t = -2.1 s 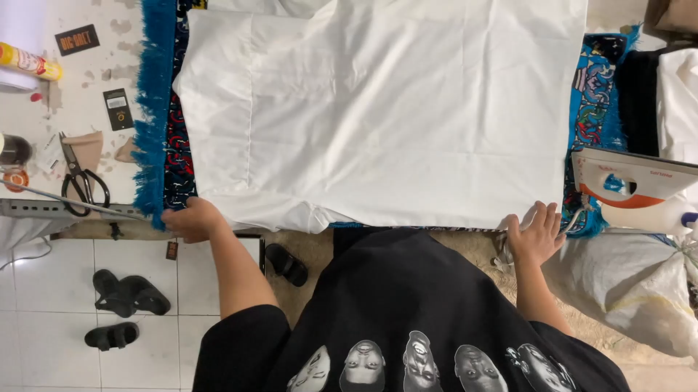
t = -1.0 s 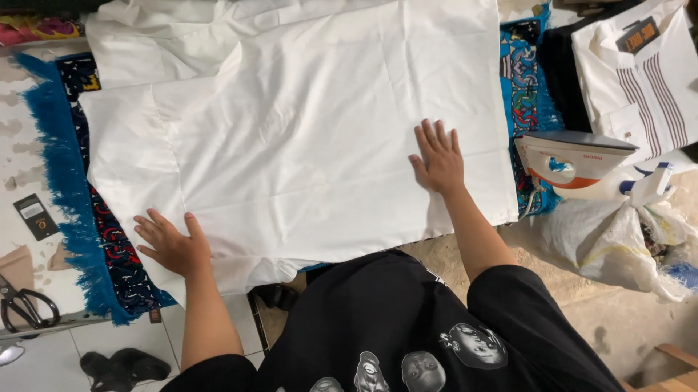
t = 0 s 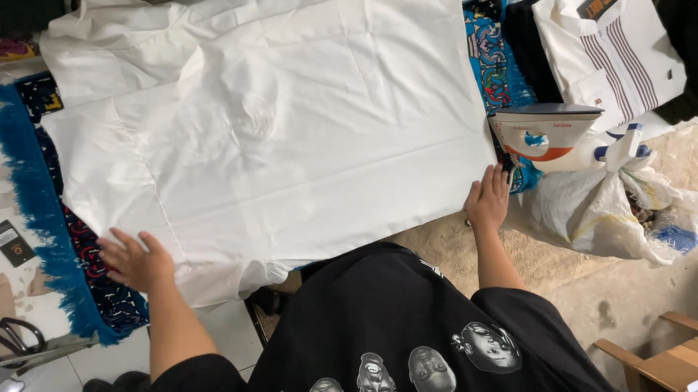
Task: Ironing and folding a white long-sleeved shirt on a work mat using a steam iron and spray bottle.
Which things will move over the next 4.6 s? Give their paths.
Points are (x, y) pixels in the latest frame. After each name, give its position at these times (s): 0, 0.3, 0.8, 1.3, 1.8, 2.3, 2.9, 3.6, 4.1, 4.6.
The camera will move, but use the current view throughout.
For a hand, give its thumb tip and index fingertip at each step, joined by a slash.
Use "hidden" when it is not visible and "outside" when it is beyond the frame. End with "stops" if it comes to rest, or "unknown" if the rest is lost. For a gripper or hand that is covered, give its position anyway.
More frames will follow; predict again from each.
white long-sleeved shirt: (267, 142) (265, 144) (270, 132) (269, 133) (273, 134) (273, 136) (289, 154) (289, 154) (289, 154) (271, 158)
white spray bottle with blue nozzle: (587, 155) (587, 155) (587, 155) (587, 155) (587, 155) (587, 155) (587, 155) (582, 162) (468, 266) (366, 290)
left hand: (139, 231)/(108, 230) (142, 237)/(108, 239) (143, 235)/(110, 237) (143, 235)/(109, 238) (144, 234)/(110, 238) (142, 237)/(112, 237) (222, 254)/(190, 236) (253, 331)/(255, 327) (189, 329)/(172, 335) (164, 300)/(137, 308)
right hand: (477, 181)/(493, 165) (437, 153)/(445, 164) (448, 122)/(480, 99) (458, 128)/(490, 111) (458, 126)/(482, 95) (449, 124)/(464, 100) (521, 176)/(530, 175) (604, 153)/(637, 158) (463, 250)/(473, 231) (360, 276)/(357, 265)

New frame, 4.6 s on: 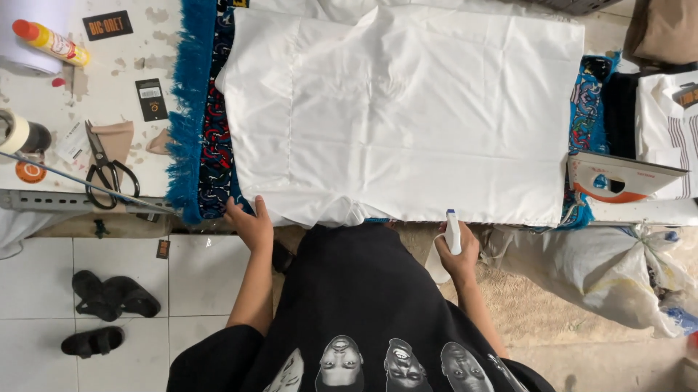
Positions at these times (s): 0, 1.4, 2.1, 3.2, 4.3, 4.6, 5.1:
white spray bottle with blue nozzle: (444, 250) (342, 221) (425, 265) (517, 229) (546, 245) (545, 233) (644, 221)
left hand: (259, 200)/(232, 198) (253, 204)/(255, 208) (249, 206)/(250, 210) (251, 218)/(244, 224) (396, 224)/(391, 221) (401, 221)/(395, 220) (395, 218)/(390, 216)
right hand: (438, 238)/(440, 228) (330, 223)/(326, 214) (420, 252)/(425, 245) (523, 210)/(529, 205) (552, 225)/(554, 223) (550, 212)/(553, 210) (671, 213)/(687, 219)

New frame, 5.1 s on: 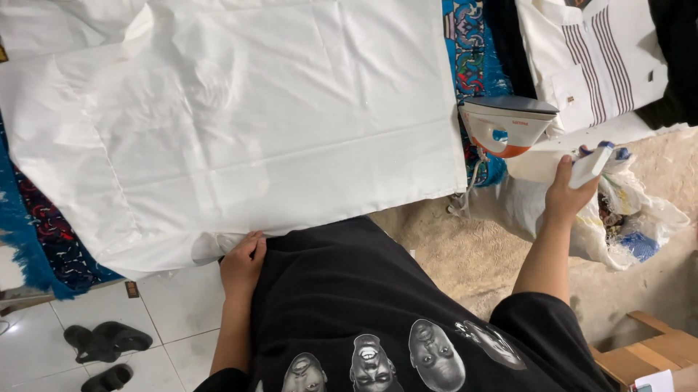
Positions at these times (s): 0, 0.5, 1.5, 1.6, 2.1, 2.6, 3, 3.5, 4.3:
steam iron with orange handle: (505, 126) (505, 126) (346, 167) (318, 169) (247, 180) (372, 128) (270, 144) (444, 98) (388, 176)
white spray bottle with blue nozzle: (552, 166) (547, 152) stops
left hand: (261, 241)/(264, 236) (257, 241)/(258, 239) (245, 250)/(233, 224) (242, 249)/(231, 225) (179, 217)/(153, 195) (180, 211)/(151, 190) (221, 159)/(203, 134) stops
right hand: (569, 156)/(593, 156) (550, 179)/(551, 183) (343, 173)/(350, 168) (314, 176)/(322, 170) (239, 192)/(252, 181) (370, 132)/(378, 121) (270, 158)/(278, 144) (450, 95)/(459, 84) (388, 183)/(402, 175)

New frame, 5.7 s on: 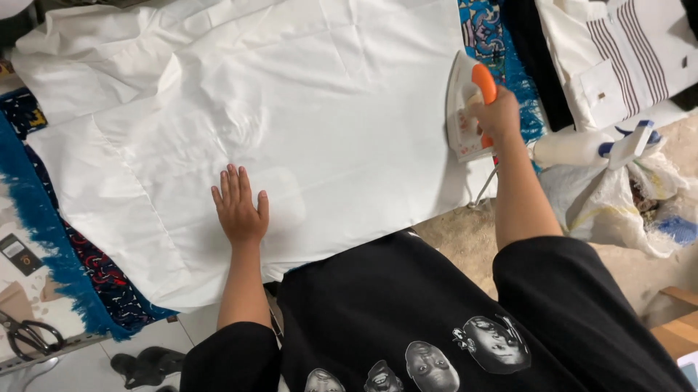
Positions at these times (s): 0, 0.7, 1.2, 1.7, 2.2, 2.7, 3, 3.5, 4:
steam iron with orange handle: (471, 107) (355, 115) (415, 96) (263, 131) (383, 98) (420, 120) (335, 216) (484, 181) (358, 206)
left hand: (262, 191)/(241, 168) (266, 175)/(249, 152) (267, 175)/(250, 151) (240, 156)/(231, 132) (242, 154)/(230, 129) (243, 153)/(231, 129) (244, 154)/(231, 130) (245, 153)/(231, 128) (277, 196)/(266, 172)
right hand: (475, 108)/(482, 95) (363, 123)/(370, 111) (423, 100)/(423, 85) (265, 145)/(272, 125) (391, 101)/(399, 89) (423, 125)/(427, 114) (339, 236)/(344, 224) (491, 184)/(497, 177) (358, 229)/(363, 211)

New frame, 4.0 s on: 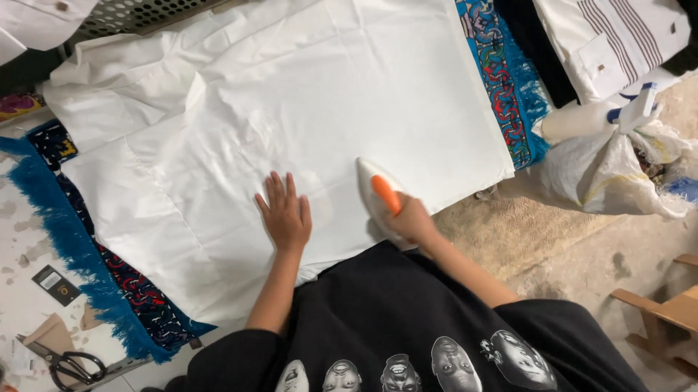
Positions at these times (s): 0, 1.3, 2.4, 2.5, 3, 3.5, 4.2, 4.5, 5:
steam iron with orange handle: (383, 198) (318, 120) (341, 201) (311, 214) (296, 230) (297, 228) (306, 227) (322, 188) (255, 244)
left hand: (304, 197)/(290, 175) (312, 217)/(291, 194) (239, 239)/(219, 223) (213, 247)/(189, 234) (189, 260)/(156, 250) (188, 260)/(155, 249) (187, 261)/(154, 251) (188, 261)/(154, 250) (184, 266)/(152, 256)
right hand: (386, 220)/(388, 203) (328, 131)/(327, 114) (342, 208)/(344, 195) (312, 225)/(313, 212) (296, 238)/(307, 225) (299, 236)/(308, 221) (303, 239)/(314, 222) (324, 195)/(330, 178) (264, 261)/(267, 244)

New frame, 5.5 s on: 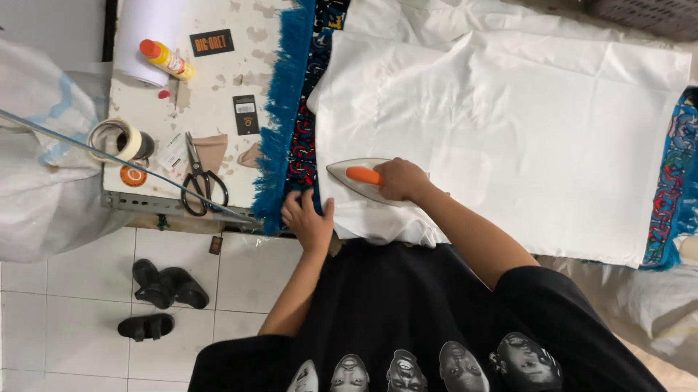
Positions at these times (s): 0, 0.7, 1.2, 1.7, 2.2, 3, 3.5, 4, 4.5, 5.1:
white long-sleeved shirt: (491, 133) (487, 135) (488, 132) (484, 140) (488, 144) (470, 119) (465, 119) (483, 141) (474, 142) (476, 145)
steam iron with orange handle: (369, 179) (351, 176) (356, 194) (399, 201) (474, 220) (387, 194) (364, 196) (369, 193) (625, 242) outside
left hand: (332, 200)/(312, 190) (336, 219)/(333, 221) (336, 217)/(334, 219) (331, 218)/(329, 220) (339, 219)/(336, 224) (333, 220)/(334, 221) (330, 222)/(333, 224) (332, 222)/(330, 222) (316, 214)/(312, 217) (338, 215)/(335, 220)
right hand: (383, 192)/(379, 183) (364, 184)/(360, 173) (370, 203)/(363, 195) (415, 212)/(413, 204) (490, 235)/(484, 225) (409, 201)/(404, 195) (385, 201)/(383, 194) (386, 205)/(386, 196) (628, 244)/(632, 249) outside

